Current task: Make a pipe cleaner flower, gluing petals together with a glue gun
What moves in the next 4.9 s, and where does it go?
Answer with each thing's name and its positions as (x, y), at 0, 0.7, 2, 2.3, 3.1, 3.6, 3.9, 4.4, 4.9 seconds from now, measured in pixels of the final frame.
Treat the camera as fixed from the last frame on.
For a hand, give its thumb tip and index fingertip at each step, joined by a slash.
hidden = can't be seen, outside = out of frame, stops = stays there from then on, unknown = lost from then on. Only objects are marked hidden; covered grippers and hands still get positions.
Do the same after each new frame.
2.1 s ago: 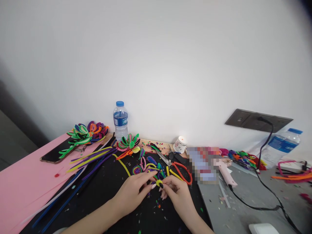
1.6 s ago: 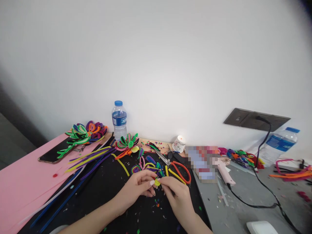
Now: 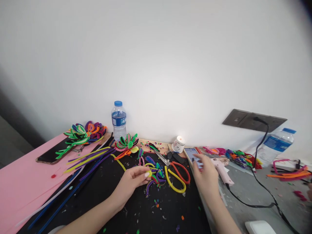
pale pink glue gun: (222, 171) (221, 166) (178, 176) stops
right hand: (193, 160)/(190, 155) (214, 167)/(225, 167) (170, 180)/(169, 170) (171, 180)/(167, 171) (170, 182)/(168, 177) (169, 184)/(167, 177) (169, 184)/(168, 178) (169, 186)/(169, 181) (170, 183)/(169, 179)

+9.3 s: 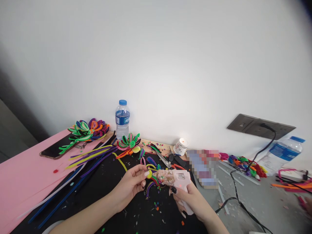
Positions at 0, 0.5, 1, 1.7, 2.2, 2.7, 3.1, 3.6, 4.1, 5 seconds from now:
pale pink glue gun: (179, 182) (180, 182) (180, 181) (179, 182) (179, 182) (179, 183) (178, 184) (179, 183) (179, 182) (206, 162)
right hand: (170, 185)/(170, 181) (171, 186)/(169, 180) (170, 187)/(169, 182) (170, 186)/(168, 180) (171, 187)/(168, 180) (168, 190)/(168, 183) (167, 191)/(167, 184) (169, 189)/(168, 182) (169, 188)/(168, 180) (201, 165)/(202, 162)

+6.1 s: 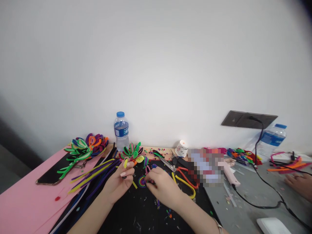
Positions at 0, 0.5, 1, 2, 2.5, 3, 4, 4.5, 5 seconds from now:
small yellow pipe cleaner coil: (125, 164) (119, 161) (142, 177) (160, 220) (158, 224) (156, 224) outside (158, 229) (154, 223)
yellow pipe cleaner: (134, 183) (130, 182) (162, 172) (152, 212) (146, 217) (146, 220) (141, 230) (145, 227) (141, 227)
left hand: (124, 161)/(122, 160) (119, 158)/(115, 158) (139, 173)/(136, 171) (159, 218)/(157, 209) (156, 223)/(154, 212) (154, 221)/(153, 209) outside/(160, 221) (156, 229)/(158, 212) (153, 222)/(156, 205)
right hand: (146, 181)/(143, 182) (146, 184)/(141, 186) (171, 183)/(168, 180) (161, 191)/(164, 192) (161, 191)/(168, 197) (162, 194)/(167, 196) (162, 209)/(164, 210) (155, 198)/(160, 204) (158, 197)/(160, 207)

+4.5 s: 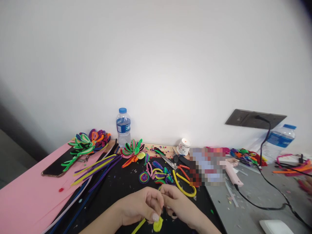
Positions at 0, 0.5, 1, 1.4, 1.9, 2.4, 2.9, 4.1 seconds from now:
small yellow pipe cleaner coil: (157, 224) (154, 218) (158, 224) (155, 220) (158, 203) (156, 178) (157, 179) (158, 180)
yellow pipe cleaner: (144, 220) (140, 218) (140, 219) (143, 218) (159, 192) (174, 181) (170, 176) (178, 195)
left hand: (155, 224)/(158, 208) (153, 217)/(156, 201) (157, 222)/(158, 205) (154, 219)/(156, 204) (157, 200)/(156, 192) (152, 175)/(151, 174) (154, 177)/(152, 176) (151, 180)/(155, 180)
right hand: (155, 194)/(160, 200) (158, 193)/(160, 203) (159, 191)/(163, 200) (160, 184)/(160, 187) (166, 178)/(167, 183) (167, 178)/(166, 178) (168, 179)/(163, 175) (166, 183)/(167, 187)

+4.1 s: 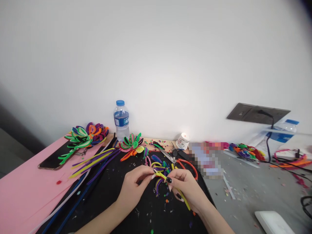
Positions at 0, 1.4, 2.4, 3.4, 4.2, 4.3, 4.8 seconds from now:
small yellow pipe cleaner coil: (157, 174) (159, 178) (159, 181) (158, 180) (158, 180) (158, 180) (158, 177)
yellow pipe cleaner: (177, 189) (180, 196) (179, 198) (180, 196) (177, 206) (177, 206) (178, 197)
left hand: (150, 174)/(154, 174) (152, 177)/(156, 178) (154, 178)/(156, 178) (154, 176)/(157, 179) (155, 176)/(156, 177) (155, 176)/(155, 176) (153, 176)/(155, 173)
right hand: (165, 176)/(166, 181) (166, 179)/(168, 183) (163, 179)/(164, 186) (164, 178)/(161, 189) (162, 187)/(161, 190) (163, 186)/(162, 188) (163, 181)/(161, 187)

